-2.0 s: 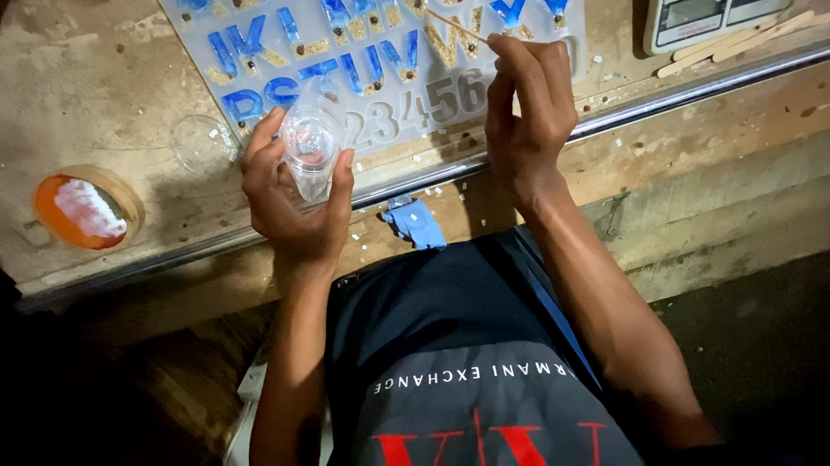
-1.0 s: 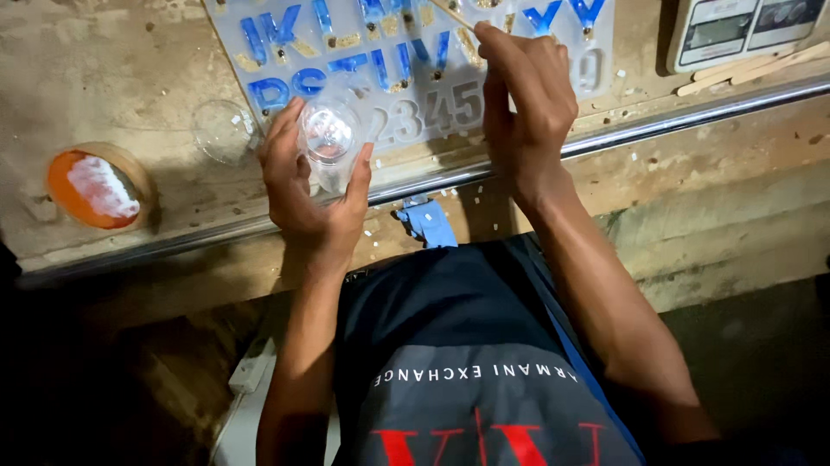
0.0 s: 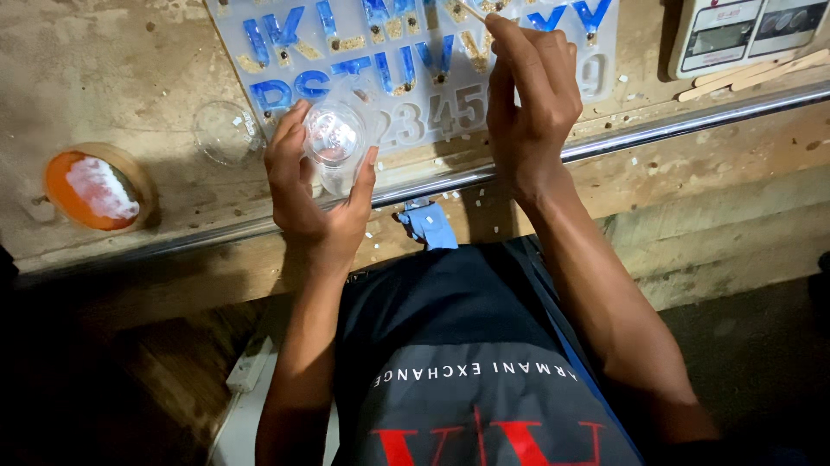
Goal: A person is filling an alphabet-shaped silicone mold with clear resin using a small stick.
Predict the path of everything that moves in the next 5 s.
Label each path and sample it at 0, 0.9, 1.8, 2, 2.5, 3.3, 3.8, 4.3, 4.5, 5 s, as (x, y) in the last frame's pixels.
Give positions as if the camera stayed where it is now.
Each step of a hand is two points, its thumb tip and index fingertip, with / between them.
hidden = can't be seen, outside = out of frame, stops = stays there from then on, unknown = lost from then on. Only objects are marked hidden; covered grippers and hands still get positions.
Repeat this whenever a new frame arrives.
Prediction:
clear plastic cup: (335, 141) (351, 124) (491, 36) (486, 35) (435, 124) (461, 39) (488, 28) (494, 11) (505, 5) (509, 11)
wooden stir stick: (473, 12) (574, 23) (518, 47) (525, 68) (497, 124) (502, 52) (512, 46) (506, 29) (524, 30) (534, 38)
left hand: (373, 157)/(305, 132) (381, 131)/(321, 95) (472, 58)/outside (467, 65)/outside (424, 148)/(430, 84) (430, 69)/(459, 2) (437, 44)/outside (439, 25)/outside (449, 20)/outside (448, 11)/outside
right hand: (509, 47)/(493, 30) (614, 74)/(614, 42) (544, 85)/(541, 64) (555, 104)/(552, 81) (539, 148)/(522, 135) (543, 77)/(534, 58) (535, 95)/(529, 65) (527, 83)/(527, 47) (539, 81)/(550, 46) (554, 76)/(551, 44)

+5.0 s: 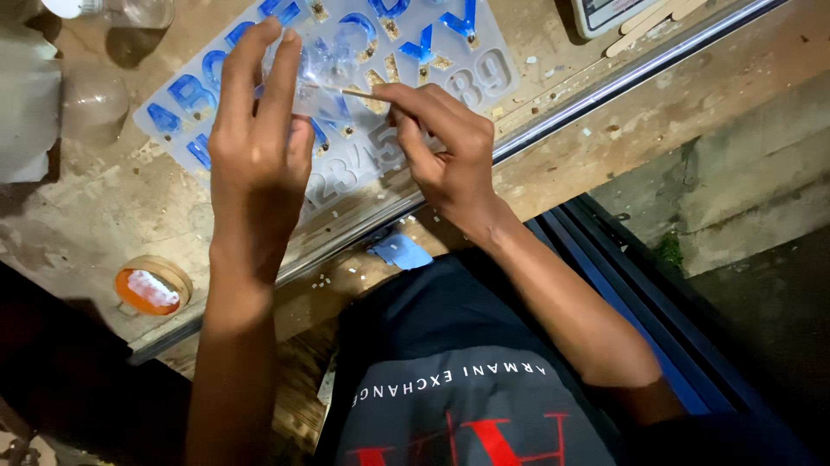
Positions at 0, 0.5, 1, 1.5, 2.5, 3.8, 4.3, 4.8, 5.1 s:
wooden stir stick: (361, 93) (362, 74) (364, 35) (356, 39) (359, 39) (379, 65) (399, 57) stops
left hand: (276, 104)/(297, 44) (281, 106)/(295, 38) (275, 110)/(292, 44) (276, 109)/(291, 45) (285, 110)/(304, 31) (298, 111)/(301, 40) (292, 113)/(305, 45) (291, 112)/(305, 42) (288, 105)/(300, 34)
right hand: (402, 113)/(375, 93) (417, 92)/(399, 72) (414, 36)/(391, 19) (410, 38)/(388, 20) (411, 44)/(384, 26) (423, 81)/(403, 61) (452, 71)/(438, 52) (449, 67)/(434, 49) (454, 62)/(438, 46)

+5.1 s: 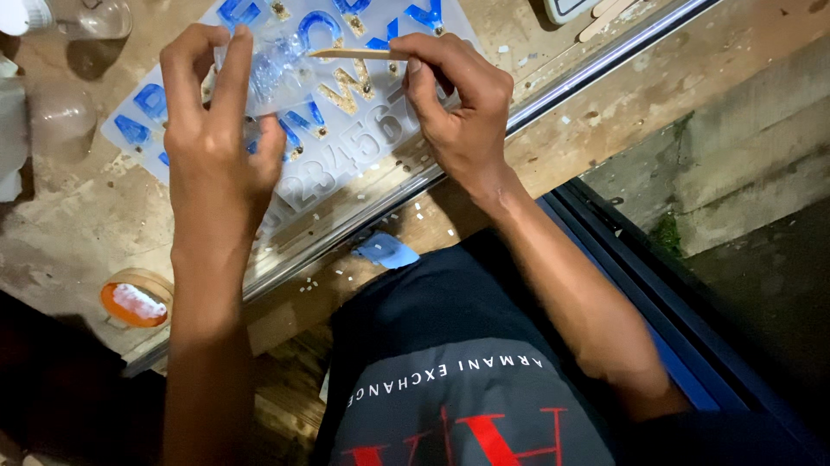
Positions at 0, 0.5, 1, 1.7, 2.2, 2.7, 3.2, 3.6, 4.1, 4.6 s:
clear plastic cup: (279, 73) (267, 54) (278, 52) (289, 50) (292, 44) (298, 45) (305, 48) (312, 51) (313, 56) (307, 56)
wooden stir stick: (359, 54) (370, 49) (377, 48) (385, 43) (389, 40) (396, 36) (399, 38) (398, 40) (370, 47) (374, 43)
left hand: (250, 113)/(251, 41) (234, 96)/(241, 20) (231, 91)/(248, 19) (222, 76)/(257, 4) (226, 76)/outside (232, 75)/outside (240, 83)/(283, 4) (245, 86)/(288, 8) (245, 84)/(292, 6) (247, 94)/(287, 8)
right hand: (414, 60)/(396, 44) (425, 57)/(408, 40) (434, 51)/(416, 37) (443, 51)/(425, 34) (442, 51)/(426, 32) (448, 46)/(430, 30) (452, 45)/(435, 30) (450, 47)/(433, 31) (405, 74)/(389, 46) (423, 65)/(406, 45)

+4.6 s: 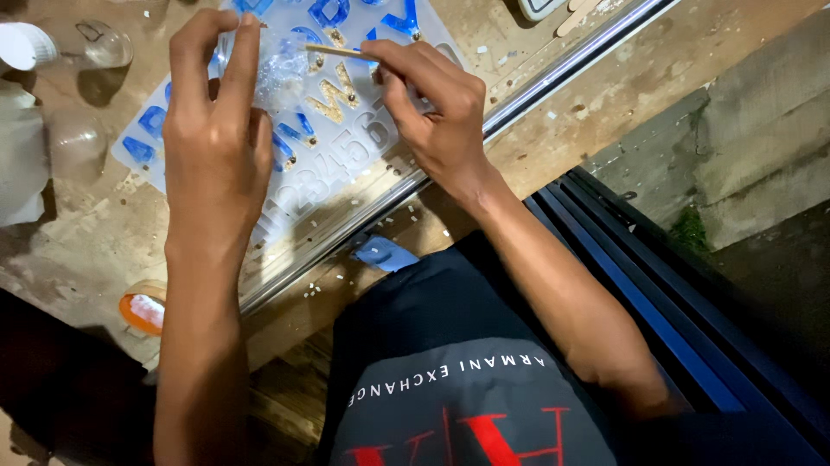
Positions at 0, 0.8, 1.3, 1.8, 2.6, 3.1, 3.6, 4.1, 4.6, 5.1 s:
clear plastic cup: (279, 69) (282, 67) (280, 69) (281, 74) (274, 83) (256, 86) (242, 87) (255, 202) (251, 247) (260, 249)
wooden stir stick: (341, 52) (358, 53) (364, 50) (361, 45) (345, 46) (342, 50) (342, 57) (323, 53) (327, 54) (326, 66)
left hand: (226, 108)/(253, 25) (224, 95)/(254, 25) (226, 94)/(252, 24) (227, 100)/(253, 30) (232, 111)/(250, 42) (226, 118)/(224, 40) (216, 118)/(205, 45) (283, 196)/(224, 169) (284, 232)/(220, 236) (287, 232)/(225, 238)
right hand: (391, 69)/(372, 51) (401, 61)/(381, 46) (407, 58)/(393, 42) (403, 56)/(388, 36) (391, 54)/(371, 34) (395, 37)/(373, 30) (396, 42)/(376, 36) (372, 67)/(352, 51) (372, 72)/(352, 53) (374, 75)/(350, 70)

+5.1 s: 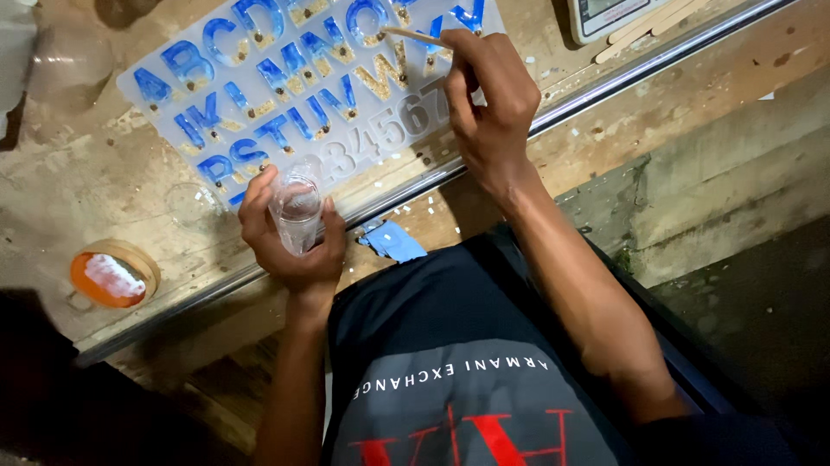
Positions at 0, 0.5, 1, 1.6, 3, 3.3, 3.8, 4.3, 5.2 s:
clear plastic cup: (297, 211) (348, 118) (365, 78) (368, 68) (364, 71) (360, 70) (305, 133) (287, 216) (289, 216)
left hand: (323, 199)/(267, 191) (353, 140)/(335, 100) (350, 101)/(343, 62) (343, 93)/(345, 51) (343, 95)/(338, 47) (339, 94)/(332, 42) (326, 145)/(283, 97) (322, 209)/(259, 192) (322, 212)/(258, 202)

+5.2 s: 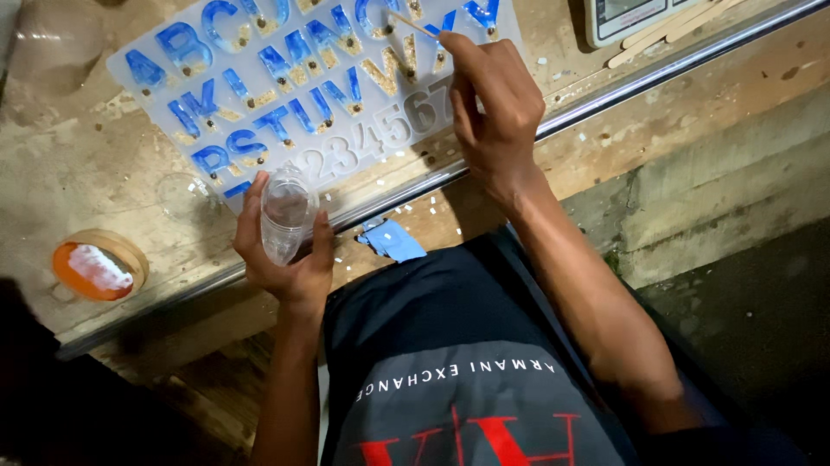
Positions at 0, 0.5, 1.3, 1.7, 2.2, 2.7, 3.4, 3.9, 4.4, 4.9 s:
wooden stir stick: (416, 26) (418, 27) (416, 39) (429, 21) (416, 38) (404, 44) (400, 42) (407, 44) (422, 26) (418, 33)
right hand: (465, 64)/(451, 40) (466, 65)/(450, 44) (460, 68)/(445, 54) (472, 62)/(456, 39) (466, 66)/(448, 50) (450, 70)/(431, 58) (448, 66)/(431, 57) (458, 69)/(434, 57) (464, 61)/(447, 41) (468, 62)/(447, 48)

